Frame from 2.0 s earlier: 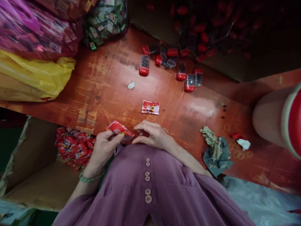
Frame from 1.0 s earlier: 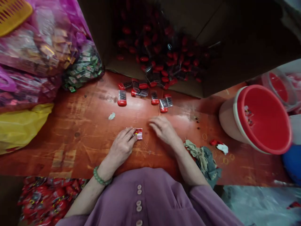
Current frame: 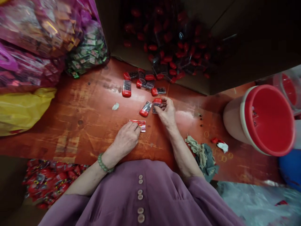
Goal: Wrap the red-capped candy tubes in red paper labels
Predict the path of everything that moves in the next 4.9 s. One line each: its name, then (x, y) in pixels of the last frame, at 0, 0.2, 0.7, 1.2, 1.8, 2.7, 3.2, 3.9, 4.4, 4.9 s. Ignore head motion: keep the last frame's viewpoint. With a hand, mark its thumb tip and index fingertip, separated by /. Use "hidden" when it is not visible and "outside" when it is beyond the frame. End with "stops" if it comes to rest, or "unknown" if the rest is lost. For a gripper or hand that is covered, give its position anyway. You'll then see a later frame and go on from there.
red-capped candy tube: (157, 105) (154, 106) (157, 110) (149, 128) (148, 131) (146, 139) (136, 136) (136, 137) (133, 132) (128, 132)
red label sleeve: (138, 124) (138, 124) (137, 124) (138, 131) (139, 134) (135, 139) (123, 131) (128, 128) (129, 126) (126, 128)
left hand: (137, 130)/(138, 133) (136, 127)/(138, 131) (137, 127)/(138, 128) (140, 133)/(138, 132) (140, 135)/(139, 134) (140, 134)/(139, 129) (135, 133)/(134, 133) (136, 134)/(138, 130) (134, 133)/(136, 131) (131, 135)/(135, 133)
right hand: (155, 105)/(159, 98) (152, 107)/(155, 100) (158, 108)/(158, 103) (154, 131)/(150, 121) (154, 134)/(145, 128) (146, 140)/(138, 135) (137, 138)/(134, 132) (140, 137)/(135, 125) (135, 134)/(136, 128) (131, 143)/(133, 133)

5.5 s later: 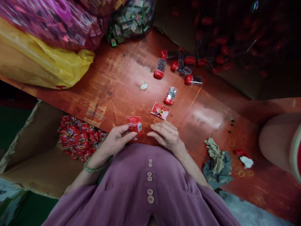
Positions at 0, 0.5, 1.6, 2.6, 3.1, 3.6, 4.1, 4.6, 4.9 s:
red-capped candy tube: (194, 80) (194, 80) (190, 82) (192, 108) (183, 117) (191, 117) (178, 124) (177, 126) (176, 128)
stack of red labels: (160, 111) (160, 111) (165, 110) stops
red label sleeve: hidden hidden (163, 107) (166, 107) (163, 116) (165, 118) (161, 121) (159, 122) (159, 124)
right hand: (150, 134)/(148, 129) (164, 118)/(161, 115) (190, 88)/(190, 81) (193, 111)/(190, 100) (181, 123)/(181, 110) (186, 123)/(186, 110) (177, 129)/(170, 119) (173, 131)/(165, 122) (172, 133)/(164, 125)

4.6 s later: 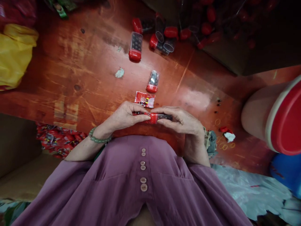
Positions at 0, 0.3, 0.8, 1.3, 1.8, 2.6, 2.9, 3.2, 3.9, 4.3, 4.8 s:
red-capped candy tube: (160, 117) (160, 119) (157, 120) (153, 115) (151, 114) (149, 110) (150, 111) (151, 109) (152, 114) (151, 115) (157, 126)
red label sleeve: (142, 115) (143, 117) (145, 118) (137, 112) (133, 103) (136, 96) (140, 96) (140, 96) (142, 102) (141, 108) (146, 116)
left hand: (151, 118)/(151, 118) (151, 122)/(150, 121) (154, 118)/(153, 116) (141, 120)/(142, 118) (144, 108)/(145, 112) (145, 105)/(146, 102) (147, 105)/(146, 105) (145, 106)/(148, 103) (151, 113)/(151, 107) (153, 120)/(152, 120) (156, 129)/(155, 120)
right hand: (157, 122)/(148, 114) (156, 124)/(148, 117) (154, 125)/(149, 116) (151, 120)/(149, 109) (146, 119)/(143, 104) (142, 114)/(146, 101) (144, 114)/(149, 100) (145, 113)/(148, 101) (147, 120)/(150, 103) (149, 120)/(151, 107) (153, 133)/(156, 116)

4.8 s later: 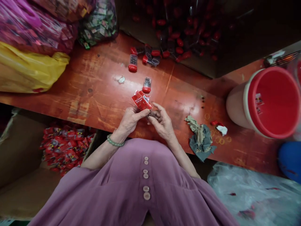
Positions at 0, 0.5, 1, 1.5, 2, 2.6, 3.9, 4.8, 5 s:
red-capped candy tube: (151, 110) (150, 111) (140, 105) (124, 108) (61, 135) hidden hidden hidden hidden
red-capped candy tube: (147, 85) (147, 85) (147, 85) (147, 85) (147, 85) (147, 85) (161, 95) (159, 99) (158, 102)
red label sleeve: (142, 102) (144, 106) (137, 104) (123, 108) (61, 135) hidden hidden hidden hidden
red label sleeve: hidden hidden hidden hidden hidden hidden (144, 98) (145, 102) (146, 105)
left hand: (150, 109)/(149, 107) (152, 111)/(152, 111) (143, 107)/(144, 112) (130, 110)/(130, 113) (74, 138)/(69, 138) (141, 101)/(146, 98) (144, 101)/(144, 104) (146, 104)/(147, 104) (147, 107)/(148, 106)
right hand: (149, 118)/(150, 104) (152, 118)/(153, 110) (144, 112)/(145, 104) (126, 116)/(133, 113) (142, 106)/(141, 100) (147, 102)/(143, 102) (159, 98)/(158, 91) (160, 101)/(158, 95) (158, 106)/(154, 99)

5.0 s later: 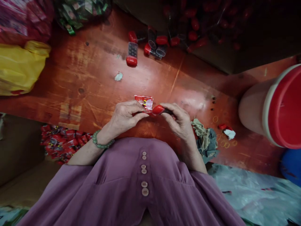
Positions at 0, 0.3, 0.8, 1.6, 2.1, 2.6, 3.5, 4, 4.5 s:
red-capped candy tube: (161, 110) (158, 118) (155, 123) (154, 117) (150, 108) (150, 107) (151, 107) (150, 106) (151, 103)
red label sleeve: (147, 112) (146, 117) (143, 121) (142, 116) (138, 102) (136, 101) (134, 102) (134, 100) (139, 93)
left hand: (148, 114)/(149, 113) (150, 118)/(149, 118) (149, 122)/(148, 123) (149, 115)/(149, 114) (146, 105)/(144, 109) (146, 103)/(144, 106) (147, 103)/(149, 103) (146, 101)/(146, 104) (144, 104)/(144, 108)
right hand: (162, 115)/(157, 106) (160, 121)/(152, 114) (154, 125)/(146, 119) (152, 120)/(146, 113) (150, 110)/(146, 102) (148, 109)/(144, 100) (145, 112)/(145, 101) (145, 110)/(145, 101) (148, 104)/(149, 97)

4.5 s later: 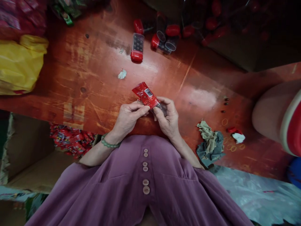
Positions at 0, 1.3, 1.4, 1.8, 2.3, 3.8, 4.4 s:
red-capped candy tube: (157, 107) (150, 107) (150, 107) (152, 107) (148, 106) stops
red label sleeve: (145, 95) (134, 94) (133, 95) (134, 95) (130, 93) (136, 88) (137, 92)
left hand: (150, 107)/(149, 111) (147, 98)/(144, 104) (148, 99)/(145, 103) (148, 101)/(146, 101) (145, 98)/(143, 99) (148, 97)/(144, 98) (147, 104)/(147, 105)
right hand: (154, 108)/(155, 99) (149, 111)/(147, 100) (148, 112)/(147, 101) (149, 111)/(148, 101) (144, 113)/(143, 100) (145, 109)/(145, 95) (148, 109)/(146, 96)

